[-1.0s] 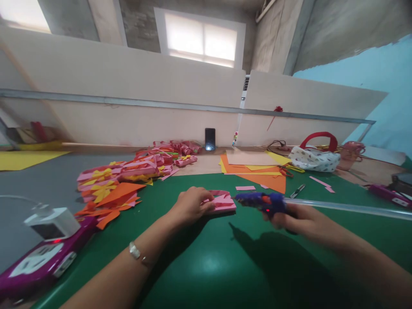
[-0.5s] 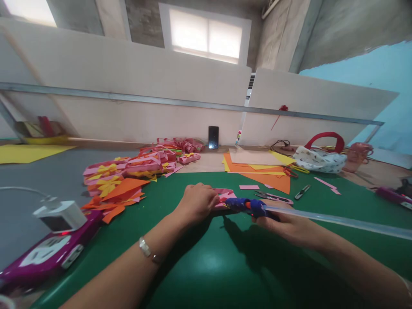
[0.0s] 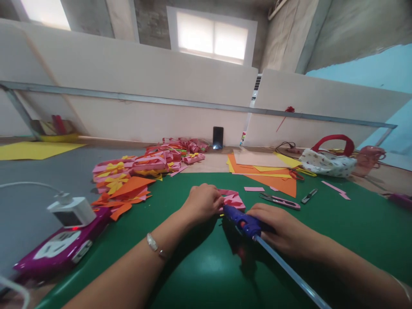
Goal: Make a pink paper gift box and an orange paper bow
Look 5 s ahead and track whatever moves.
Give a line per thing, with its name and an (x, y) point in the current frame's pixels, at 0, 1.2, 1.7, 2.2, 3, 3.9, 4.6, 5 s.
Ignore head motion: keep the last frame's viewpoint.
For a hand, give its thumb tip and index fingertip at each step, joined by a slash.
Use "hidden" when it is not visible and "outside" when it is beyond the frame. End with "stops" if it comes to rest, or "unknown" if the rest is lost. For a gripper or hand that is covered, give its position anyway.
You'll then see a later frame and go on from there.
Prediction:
blue hot glue gun: (248, 225) (256, 217) (251, 222) (257, 218) hidden (334, 200) stops
left hand: (222, 199)/(217, 210) (225, 199)/(220, 211) (220, 202)/(222, 210) (219, 204)/(223, 210) (220, 203)/(223, 207) (220, 206)/(221, 208) stops
right hand: (257, 234)/(245, 228) (258, 228)/(254, 223) (258, 231)/(249, 225) (262, 231)/(257, 223) (283, 196)/(271, 187) (232, 211)/(225, 205) (231, 212)/(227, 214) (230, 213)/(225, 215)

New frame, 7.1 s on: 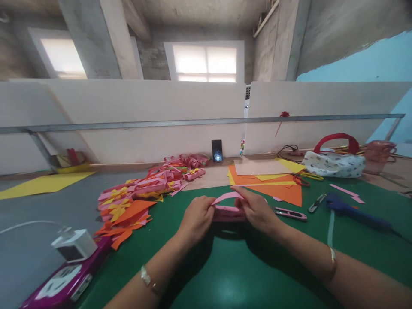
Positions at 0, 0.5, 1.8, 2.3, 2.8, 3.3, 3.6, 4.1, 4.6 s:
pink paper gift box: (229, 210) (222, 204) (169, 189) (169, 193) stops
orange paper bow cutout: hidden hidden hidden hidden hidden (225, 234) (225, 235) (223, 235) (230, 244)
left hand: (213, 205)/(221, 208) (209, 206)/(211, 206) (187, 193)/(191, 185) (162, 236)/(153, 238) (140, 251)/(135, 245) (230, 276)/(233, 273) (213, 208)/(214, 209) (218, 246)/(218, 225) (231, 237)/(230, 230)
right hand: (242, 200)/(230, 190) (239, 197)/(241, 179) (244, 214)/(246, 218) (245, 219)/(243, 221) (236, 216)/(243, 222) (243, 190)/(257, 204) (267, 278)/(237, 258) (241, 206)/(237, 206) (246, 208)/(248, 213)

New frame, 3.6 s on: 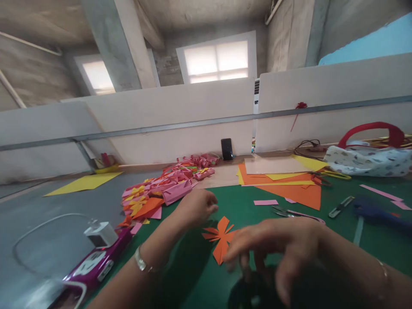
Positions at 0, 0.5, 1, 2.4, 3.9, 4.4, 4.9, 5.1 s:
orange paper bow cutout: (221, 237) (221, 237) (227, 246) (227, 251) (235, 255) (235, 238) (231, 220) (227, 216)
left hand: (216, 208)/(218, 209) (220, 246)/(221, 225) (232, 238)/(233, 231) (246, 237)/(238, 230) (228, 264)/(222, 253) (226, 241)/(234, 222) (231, 219)/(230, 205) (228, 216)/(227, 204)
right hand: (262, 287)/(233, 262) (243, 207)/(240, 207) (249, 209)/(251, 215) (235, 232)/(250, 232) (285, 267)/(280, 275) (250, 217)/(244, 204) (241, 217)/(235, 206) (246, 217)/(235, 205)

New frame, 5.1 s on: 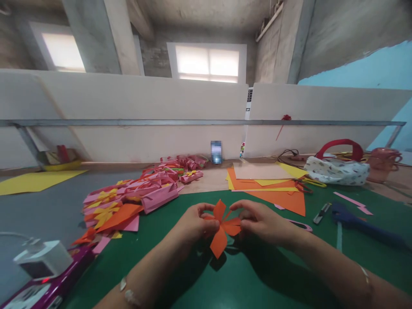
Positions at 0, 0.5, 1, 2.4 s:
right hand: (241, 227)/(229, 214) (234, 227)/(227, 230) (229, 235)/(232, 236) (229, 229)/(225, 206)

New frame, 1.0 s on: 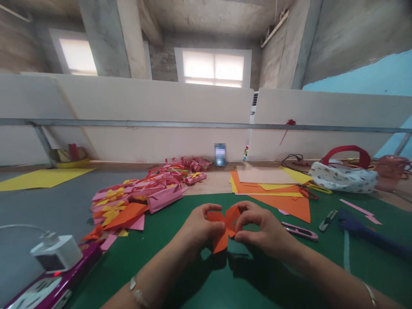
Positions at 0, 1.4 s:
right hand: (234, 238)/(237, 238) (234, 231)/(230, 209)

